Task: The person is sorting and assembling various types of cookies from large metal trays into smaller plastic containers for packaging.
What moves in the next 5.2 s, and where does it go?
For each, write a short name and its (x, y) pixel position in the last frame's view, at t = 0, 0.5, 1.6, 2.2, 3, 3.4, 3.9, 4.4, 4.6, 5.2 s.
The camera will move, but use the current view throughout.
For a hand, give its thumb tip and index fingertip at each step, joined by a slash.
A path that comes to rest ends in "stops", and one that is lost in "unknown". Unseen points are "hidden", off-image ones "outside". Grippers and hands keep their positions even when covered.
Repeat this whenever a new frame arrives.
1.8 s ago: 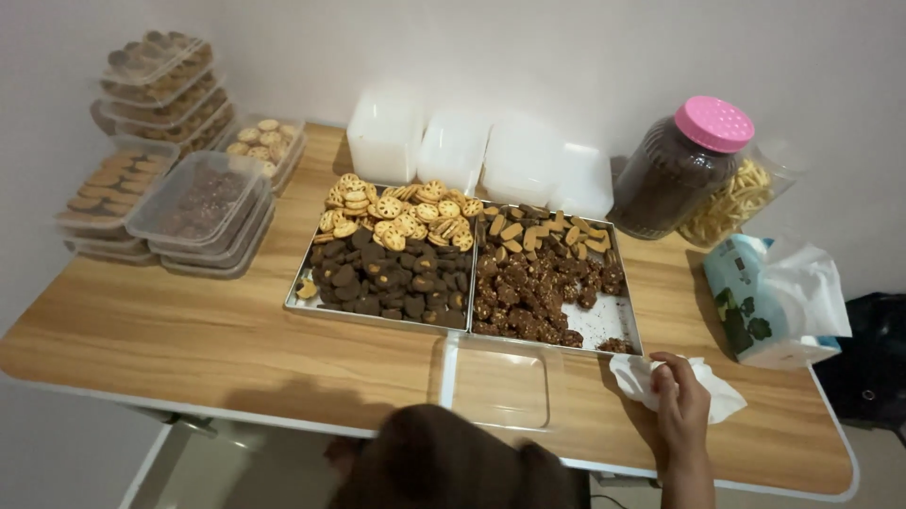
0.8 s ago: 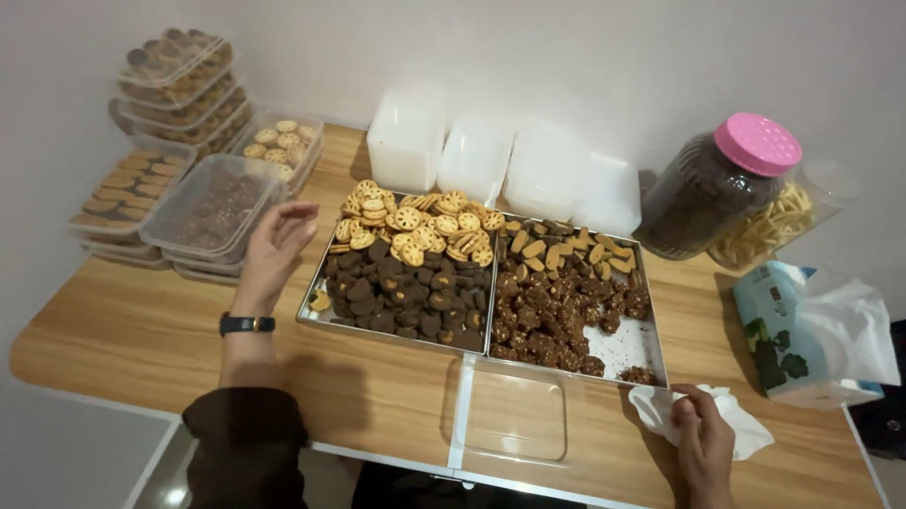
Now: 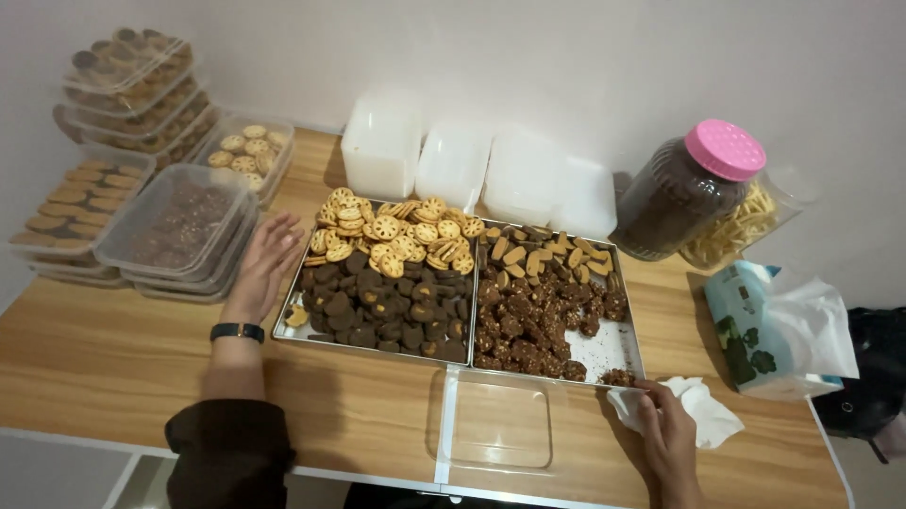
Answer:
round patterned sandwich cookie: hidden hidden (385, 254) (445, 317) (473, 401) hidden hidden hidden hidden hidden
left hand: (289, 238)/(287, 215) (283, 233)/(281, 220) (397, 257)/(388, 247) (447, 320)/(451, 309) (467, 383)/(464, 396) (460, 383)/(470, 400) (466, 390)/(465, 403) (469, 382)/(471, 390) (468, 387)/(476, 392) (467, 398)/(475, 403)
right hand: (646, 397)/(637, 385) (659, 393)/(649, 383) (663, 391)/(660, 380) (648, 367)/(653, 342) (561, 356)/(559, 337) (559, 357)/(555, 342) (550, 356)/(549, 350) stops

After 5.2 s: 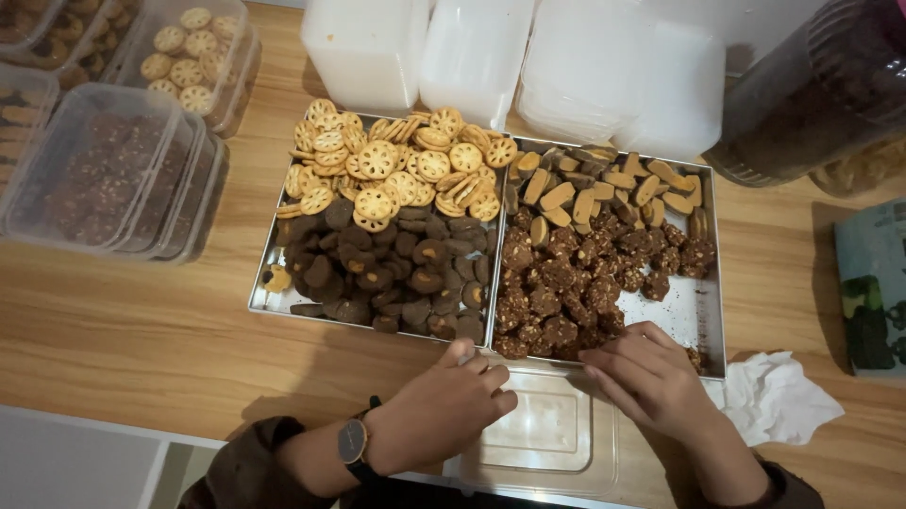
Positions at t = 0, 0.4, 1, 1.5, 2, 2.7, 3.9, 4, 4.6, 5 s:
left hand: (482, 401)/(492, 406) (490, 435)/(498, 440) (494, 419)/(510, 415) (486, 419)/(503, 424) (488, 420)/(494, 428) (483, 417)/(491, 428) (498, 403)/(489, 410) (496, 401)/(489, 410) (487, 387)/(485, 400) (487, 377)/(489, 393)

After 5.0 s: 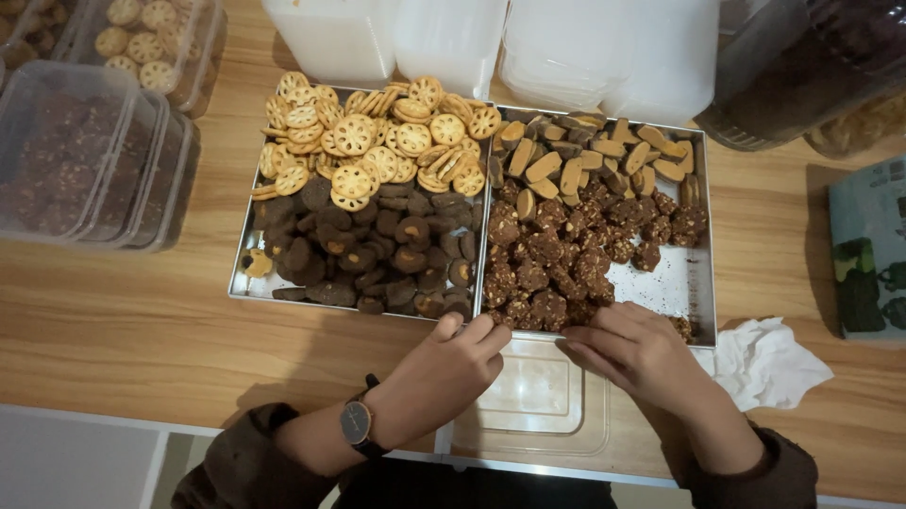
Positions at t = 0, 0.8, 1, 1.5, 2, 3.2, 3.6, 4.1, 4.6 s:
round patterned sandwich cookie: hidden hidden hidden hidden (459, 182) (550, 326) (553, 327) (546, 331) (545, 331)
left hand: (473, 355)/(476, 371) (486, 311)/(486, 303) (429, 184)/(429, 179) (432, 168)/(423, 153) (464, 196)/(457, 182) (528, 333)/(546, 302) (530, 344)/(553, 303) (534, 352)/(554, 308) (535, 352)/(550, 310)
right hand: (566, 351)/(567, 334) (561, 357)/(561, 339) (562, 360)/(560, 344) (566, 362)/(562, 339) (578, 356)/(574, 328) (562, 353)/(581, 311) (563, 352)/(580, 312) (547, 353)/(558, 328) (543, 354)/(555, 328)

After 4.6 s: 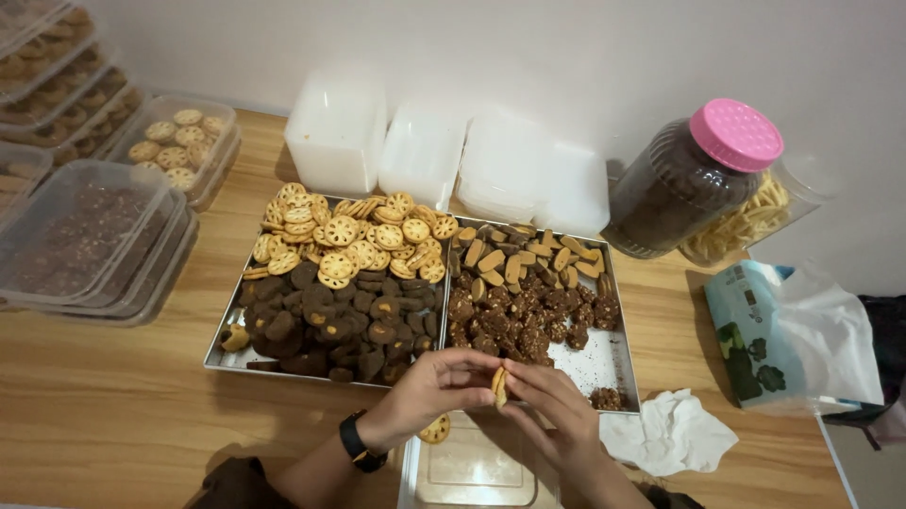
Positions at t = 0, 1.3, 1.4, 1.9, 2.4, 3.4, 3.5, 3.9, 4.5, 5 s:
round patterned sandwich cookie: (500, 386) (496, 400) (497, 400) (455, 419) (432, 422) stops
left hand: (492, 399)/(503, 365) (484, 408)/(502, 364) (485, 412)/(502, 367) (427, 335)/(430, 294) (414, 327)/(410, 305) (393, 446)/(387, 442) (393, 447)/(387, 443) (394, 450)/(389, 443) (395, 451)/(390, 444) (403, 365)/(412, 362)
right hand: (499, 409)/(508, 379) (499, 413)/(502, 398) (500, 412)/(506, 403) (468, 446)/(454, 425) (451, 438)/(437, 428) (428, 449)/(429, 438) (431, 448)/(433, 438) (431, 454)/(430, 444) (431, 456)/(431, 444) (480, 424)/(478, 423)

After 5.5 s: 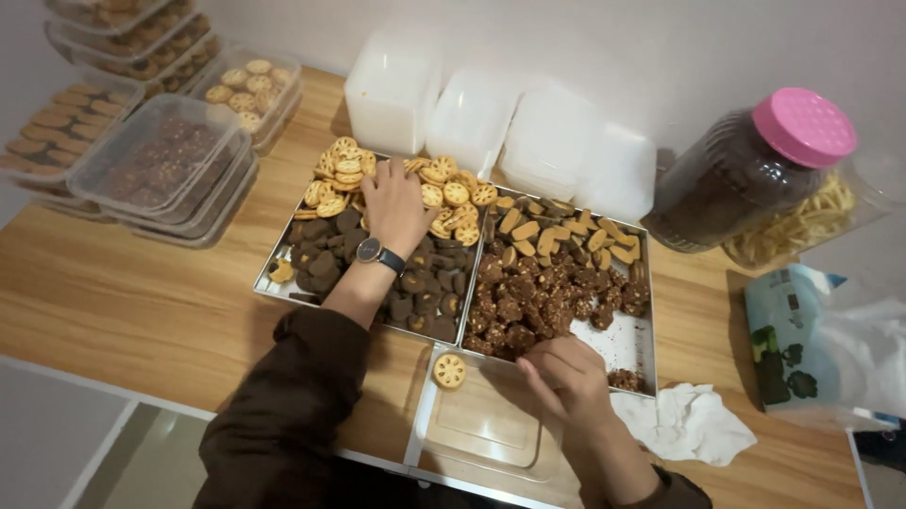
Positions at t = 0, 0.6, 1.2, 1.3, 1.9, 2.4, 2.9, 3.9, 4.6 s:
round patterned sandwich cookie: hidden (472, 273) (479, 384) (480, 384) (479, 392) (479, 387) (477, 381) (474, 379) (470, 377)
left hand: (440, 208)/(408, 188) (475, 294)/(467, 261) (458, 404)/(483, 371) (455, 402)/(489, 357) (459, 366)/(454, 357) (454, 369)/(452, 354) (454, 372)/(453, 356) (446, 395)/(459, 354) (444, 396)/(455, 352)
right hand: (519, 359)/(525, 365) (522, 364)/(531, 349) (495, 393)/(497, 376) (497, 392)/(500, 378) (490, 407)/(492, 395) (487, 407)/(490, 396) (487, 401)/(486, 389) (479, 403)/(476, 387) (473, 399)/(472, 387)

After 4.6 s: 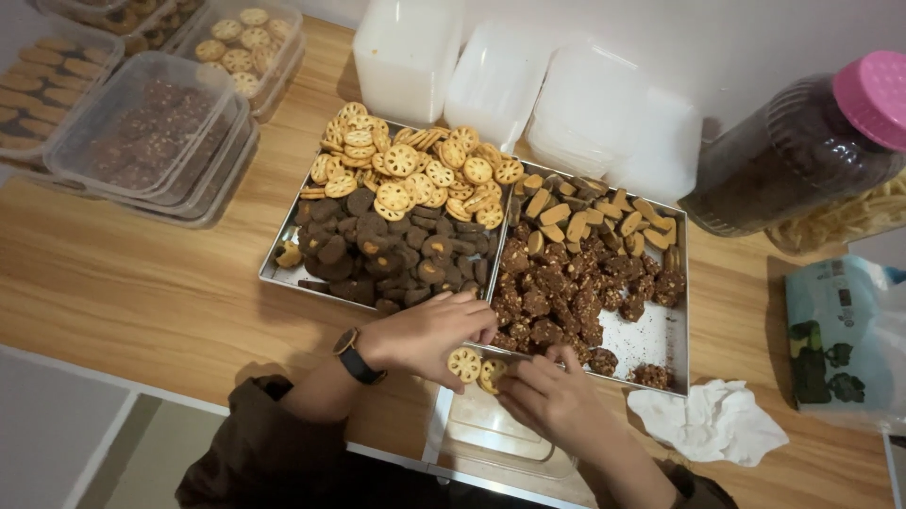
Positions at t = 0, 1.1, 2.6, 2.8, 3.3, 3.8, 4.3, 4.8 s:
round patterned sandwich cookie: hidden hidden (522, 366) (511, 370) (498, 374) stops
left hand: (465, 395)/(478, 349) (446, 155)/(451, 140) (482, 366)/(510, 327) (486, 371)/(514, 329) (491, 362)/(514, 327) (496, 342)/(508, 318) (498, 319)/(503, 306) (491, 295)/(492, 286)
right hand: (497, 399)/(496, 387) (547, 375)/(550, 369) (530, 388)/(538, 376) (519, 391)/(524, 377) (503, 395)/(505, 385) (500, 397)/(501, 383) (503, 389)/(498, 379) (512, 393)/(515, 389)

